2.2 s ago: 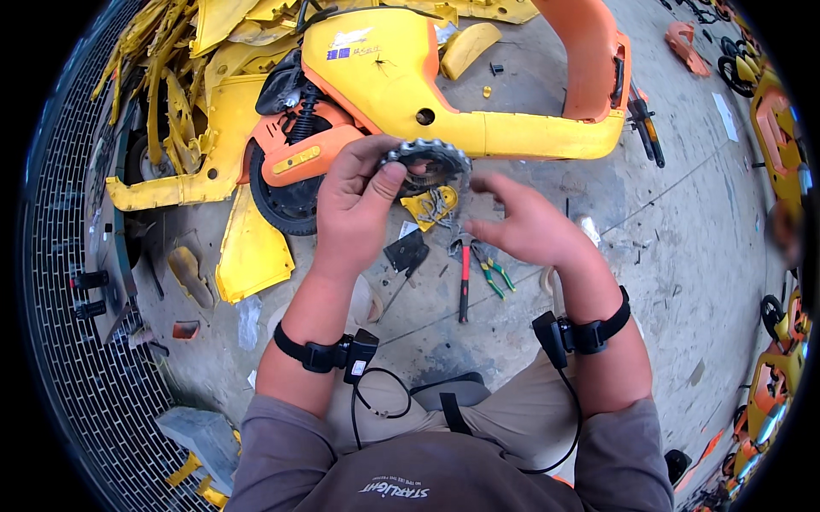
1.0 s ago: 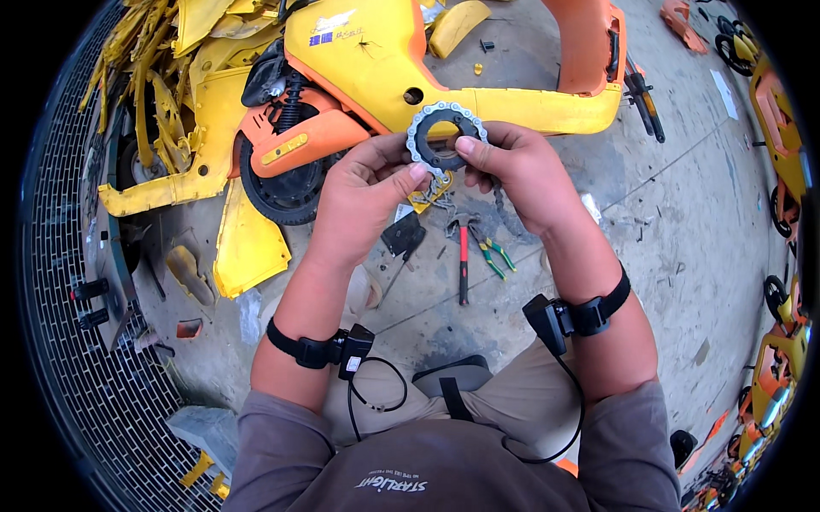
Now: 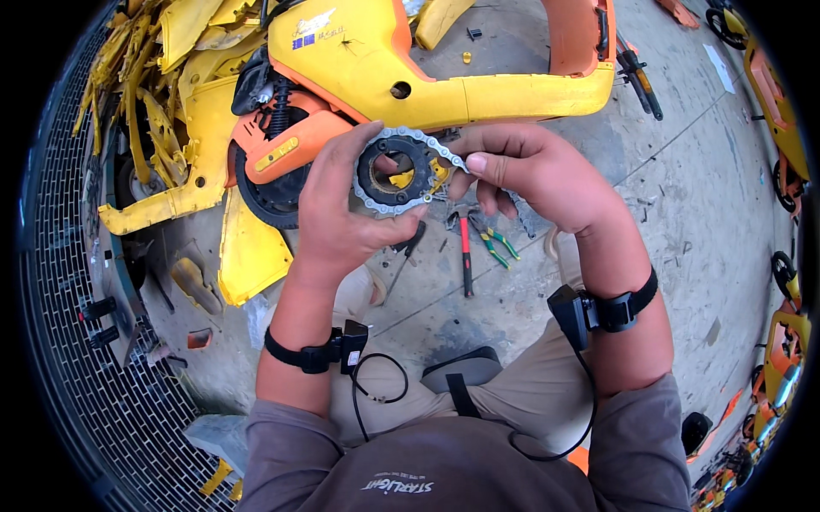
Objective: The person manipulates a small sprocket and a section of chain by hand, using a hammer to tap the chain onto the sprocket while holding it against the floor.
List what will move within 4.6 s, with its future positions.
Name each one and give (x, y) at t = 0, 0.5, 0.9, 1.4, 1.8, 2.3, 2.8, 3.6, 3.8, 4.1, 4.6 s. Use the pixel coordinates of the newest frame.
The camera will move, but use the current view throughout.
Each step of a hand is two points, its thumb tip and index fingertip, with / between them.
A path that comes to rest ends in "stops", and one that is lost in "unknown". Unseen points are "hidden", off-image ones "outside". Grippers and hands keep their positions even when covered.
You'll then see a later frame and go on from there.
small black sprocket: (393, 172) (385, 157) stops
silver chain section: (436, 147) (433, 144) (427, 145) (424, 143) stops
left hand: (414, 209)/(378, 129) (413, 183)/(357, 116) (418, 182)/(355, 121) (414, 179)/(349, 119) (412, 175)/(349, 115) (414, 177)/(356, 115) (416, 178)/(357, 116) (416, 177)/(353, 119) (419, 179)/(354, 119) (421, 181)/(356, 121) (423, 185)/(356, 125)
right hand: (471, 161)/(448, 157) (463, 172)/(432, 157) (446, 176)/(420, 162) (437, 174)/(412, 159) (442, 183)/(414, 164) (452, 188)/(427, 160) (450, 187)/(426, 159) (439, 183)/(412, 159) stops

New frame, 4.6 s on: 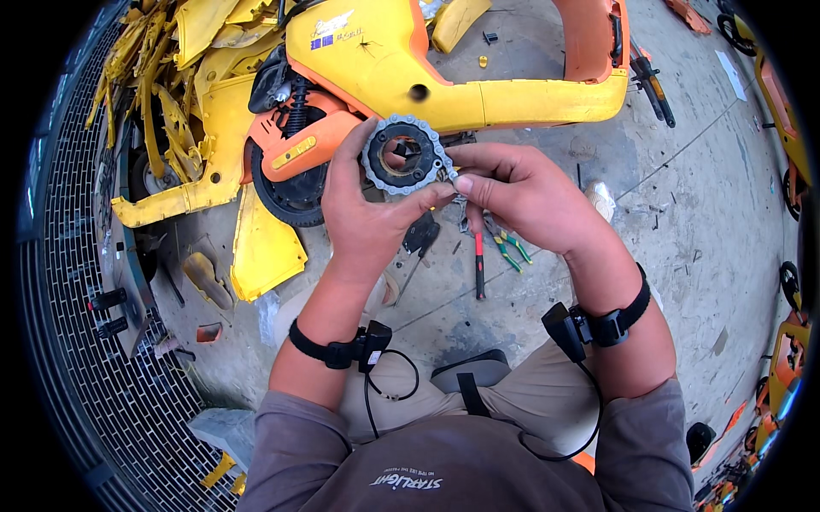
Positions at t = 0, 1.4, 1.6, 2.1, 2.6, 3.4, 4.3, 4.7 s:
small black sprocket: (402, 155) (426, 163) (429, 176) (417, 176) (423, 177) (422, 184) (429, 180) (432, 181)
silver chain section: (439, 151) (454, 151) (450, 160) (443, 160) (441, 159) (439, 166) (436, 171) (435, 171)
left hand: (442, 187)/(376, 127) (448, 201)/(407, 124) (441, 199)/(429, 131) (434, 193)/(414, 138) (436, 189)/(416, 135) (435, 196)/(419, 143) (442, 188)/(420, 157) (441, 191)/(417, 159)
right hand: (461, 184)/(435, 164) (450, 174)/(455, 170) (448, 180)/(456, 172) (454, 180)/(447, 165) (453, 178)/(450, 159) (458, 184)/(450, 160) (453, 178)/(463, 189) (449, 176)/(459, 185)

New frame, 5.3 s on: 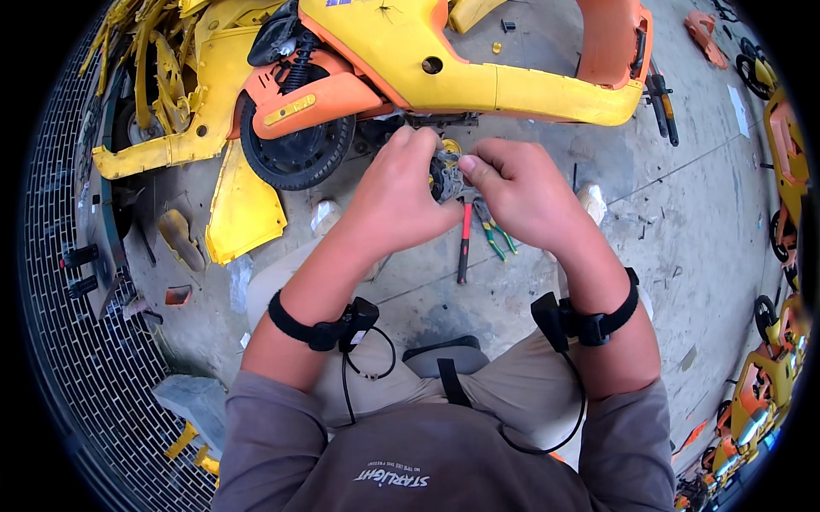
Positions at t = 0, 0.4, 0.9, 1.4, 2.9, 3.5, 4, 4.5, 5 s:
small black sprocket: (442, 178) (439, 216) (438, 247) (436, 253) (418, 218) (427, 219) (420, 209) (412, 198) (418, 195)
silver chain section: (452, 163) (455, 194) (460, 223) (459, 233) (438, 210) (444, 197) (443, 192) (441, 184) (450, 178)
left hand: (446, 199)/(431, 155) (441, 236)/(436, 192) (438, 262)/(437, 219) (435, 266)/(435, 229) (438, 222)/(427, 173) (435, 234)/(435, 162) (435, 225)/(418, 166) (436, 216)/(418, 158) (443, 213)/(422, 155)
right hand: (468, 163)/(478, 178) (471, 204)/(489, 209) (475, 237)/(493, 238) (474, 255)/(490, 248) (453, 241)/(452, 211) (469, 198)/(453, 207) (465, 189)/(449, 201) (465, 191)/(446, 190) (480, 184)/(461, 179)

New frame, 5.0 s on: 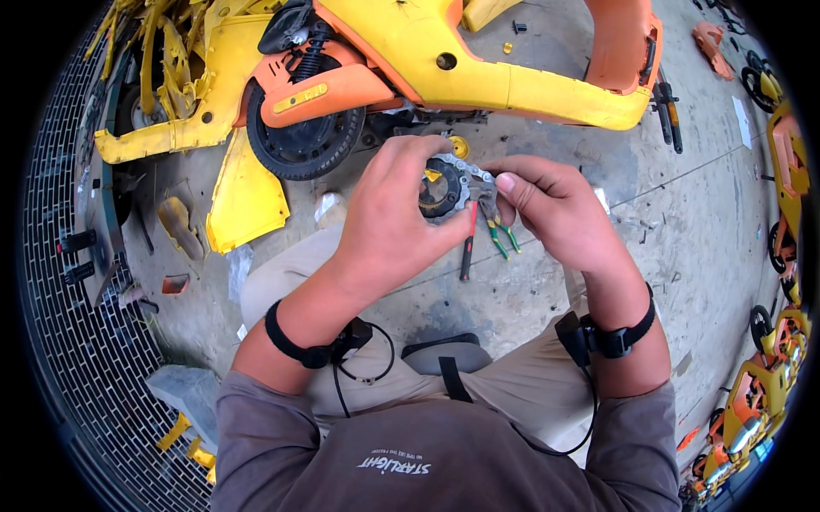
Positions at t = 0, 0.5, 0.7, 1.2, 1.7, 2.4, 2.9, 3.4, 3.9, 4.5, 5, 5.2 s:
small black sprocket: (438, 187) (440, 182) (441, 182) (443, 177) (442, 177) (440, 179) (437, 173) (436, 150) (453, 153) (469, 135) stops
silver chain section: (470, 172) (468, 173) (471, 174) (472, 172) (470, 169) (469, 173) (467, 167) (474, 148) (486, 145) (476, 154) (476, 166) (478, 163)
left hand: (461, 206)/(444, 147) (460, 200)/(449, 139) (463, 200)/(451, 140) (463, 197)/(451, 139) (468, 199)/(449, 137) (470, 199)/(445, 139) (468, 193)/(430, 120) (463, 183)/(417, 104) (480, 202)/(435, 106) (422, 118)/(455, 97) (415, 126)/(448, 91) (461, 169)/(456, 89)
right hand: (500, 179)/(479, 174) (490, 193)/(476, 183) (494, 190)/(482, 180) (492, 193)/(483, 179) (494, 184)/(483, 177) (491, 185)/(478, 182) (484, 181)/(467, 173) (486, 166)/(465, 169) (482, 165)/(474, 173) (510, 168)/(509, 135) (516, 171)/(513, 135) (518, 170)/(514, 134)

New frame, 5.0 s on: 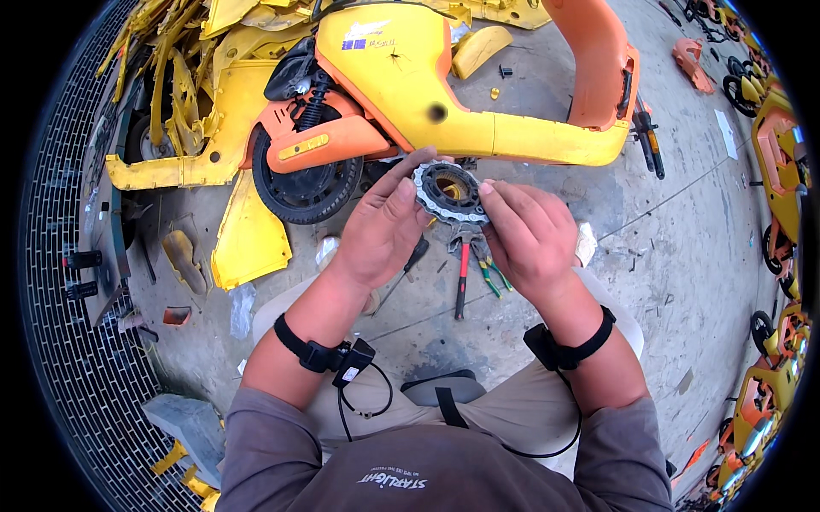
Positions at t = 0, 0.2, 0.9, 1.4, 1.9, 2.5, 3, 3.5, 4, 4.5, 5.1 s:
small black sprocket: (451, 189) (451, 187) (442, 191) (436, 194) (425, 188) (420, 182) (417, 181) (410, 178) (400, 172) (402, 179) (403, 184)
silver chain section: (457, 215) (459, 213) (456, 219) (456, 223) (452, 219) (455, 210) (453, 204) (442, 194) (435, 185) (434, 194) (437, 199)
left hand: (405, 183)/(433, 150) (444, 218)/(439, 148) (441, 218)/(431, 154) (439, 222)/(421, 155) (421, 212)/(417, 152) (402, 197)/(415, 152) (396, 181)/(412, 159) (374, 166)/(411, 159) (364, 149)/(416, 173) (377, 156)/(410, 171) (384, 154)/(404, 176)
right hand: (493, 217)/(487, 187) (495, 215)/(488, 186) (485, 220)/(485, 192) (484, 226)/(487, 194) (485, 225)/(489, 190) (483, 223)/(488, 187) (475, 222)/(478, 191) (471, 219)/(471, 194) (457, 219)/(457, 206) (461, 218)/(463, 212) (471, 215)/(465, 213)

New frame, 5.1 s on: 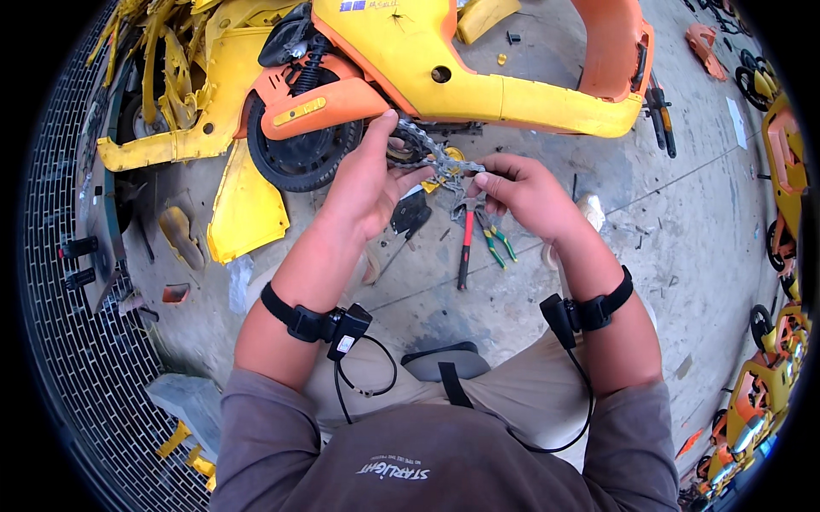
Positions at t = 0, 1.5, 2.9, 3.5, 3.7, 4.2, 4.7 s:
small black sprocket: (406, 145) (407, 141) (453, 121) (460, 123) (462, 119) (463, 129) (456, 177)
silver chain section: (443, 161) (431, 152) (475, 121) (485, 118) (488, 117) (489, 120) (458, 215)
left hand: (385, 113)/(407, 137) (436, 149)/(391, 113) (439, 140)/(434, 97) (432, 138)/(436, 110) (436, 140)/(438, 117) (446, 168)/(442, 111) (459, 240)/(474, 129)
right hand: (479, 180)/(472, 178) (472, 200)/(475, 181) (468, 143)/(461, 133) (477, 139)/(463, 127) (480, 134)/(466, 133) (485, 139)/(469, 148) (476, 174)/(453, 165)

